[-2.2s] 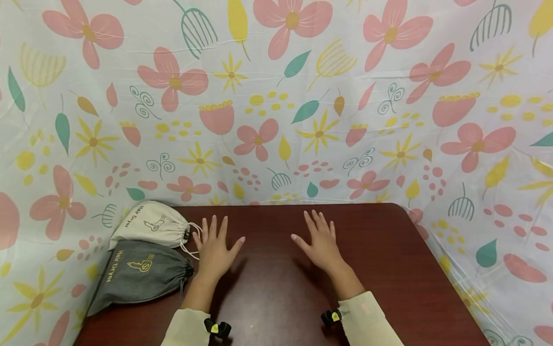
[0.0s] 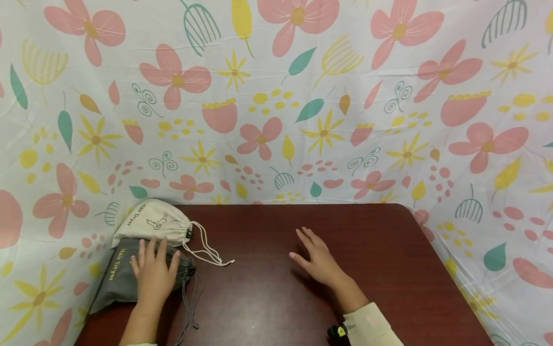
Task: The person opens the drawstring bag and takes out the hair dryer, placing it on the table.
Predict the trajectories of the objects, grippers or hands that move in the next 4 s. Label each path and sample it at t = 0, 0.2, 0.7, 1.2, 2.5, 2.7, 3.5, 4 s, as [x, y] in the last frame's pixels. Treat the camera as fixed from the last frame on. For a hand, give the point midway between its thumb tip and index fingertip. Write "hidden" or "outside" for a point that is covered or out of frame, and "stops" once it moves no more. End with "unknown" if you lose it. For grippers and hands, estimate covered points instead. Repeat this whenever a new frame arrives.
dark gray drawstring bag: [144, 272] [144, 272] [144, 272] [144, 271] [149, 273] [150, 273] [156, 275] [164, 276]
left hand: [181, 246] [175, 246] [160, 247] [153, 251] [151, 256] [153, 257] [158, 261] [161, 263]

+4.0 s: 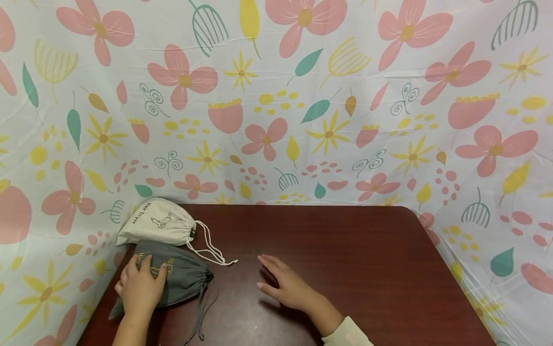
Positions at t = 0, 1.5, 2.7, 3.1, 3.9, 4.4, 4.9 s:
dark gray drawstring bag: [168, 275] [183, 277] [188, 277] [187, 277] [191, 280] [195, 278] [201, 274]
left hand: [165, 262] [179, 262] [168, 260] [169, 261] [173, 260] [177, 257] [184, 252]
right hand: [266, 270] [246, 276] [233, 278] [234, 276] [236, 280] [239, 281] [245, 281]

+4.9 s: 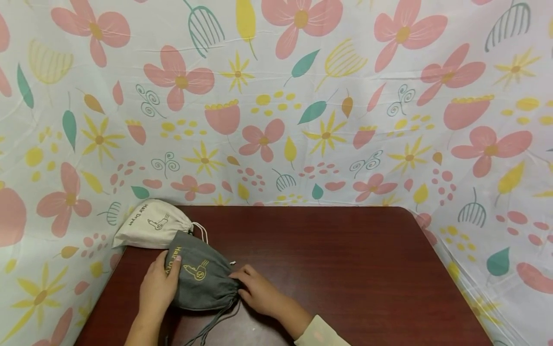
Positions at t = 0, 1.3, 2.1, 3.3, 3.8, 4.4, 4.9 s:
dark gray drawstring bag: [198, 276] [218, 268] [231, 263] [249, 261] [254, 262] [259, 263] [262, 264]
left hand: [181, 253] [207, 240] [225, 232] [253, 228] [262, 229] [273, 230] [279, 232]
right hand: [242, 283] [260, 284] [269, 286] [280, 292] [280, 298] [280, 302] [278, 304]

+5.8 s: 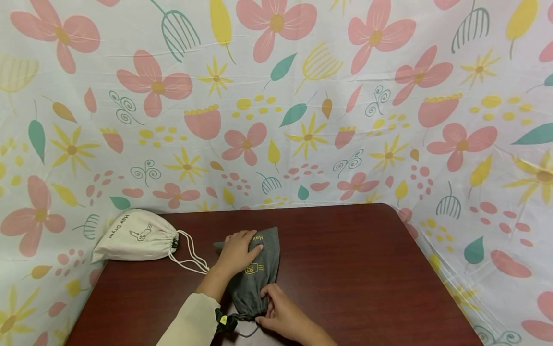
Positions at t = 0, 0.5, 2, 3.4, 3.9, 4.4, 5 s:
dark gray drawstring bag: [251, 270] [251, 271] [251, 269] [254, 268] [257, 263] [260, 256] [261, 247]
left hand: [269, 238] [268, 243] [251, 271] [259, 276] unknown
right hand: [266, 308] [268, 308] [274, 291] unknown

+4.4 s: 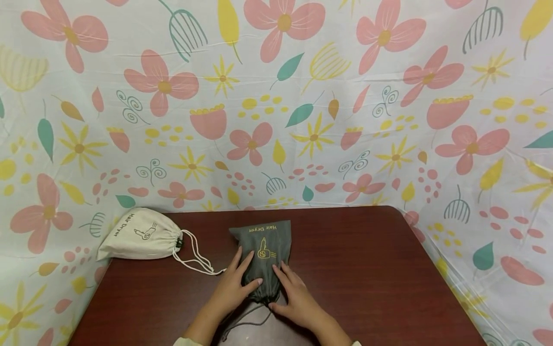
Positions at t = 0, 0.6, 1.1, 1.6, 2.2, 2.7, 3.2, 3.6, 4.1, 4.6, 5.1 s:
dark gray drawstring bag: [264, 257] [265, 248] [266, 243] [265, 240] stops
left hand: [267, 264] [268, 256] [269, 252] unknown
right hand: [280, 284] [282, 275] [281, 271] [280, 268] [279, 265] [284, 263] [285, 270] [283, 269] stops

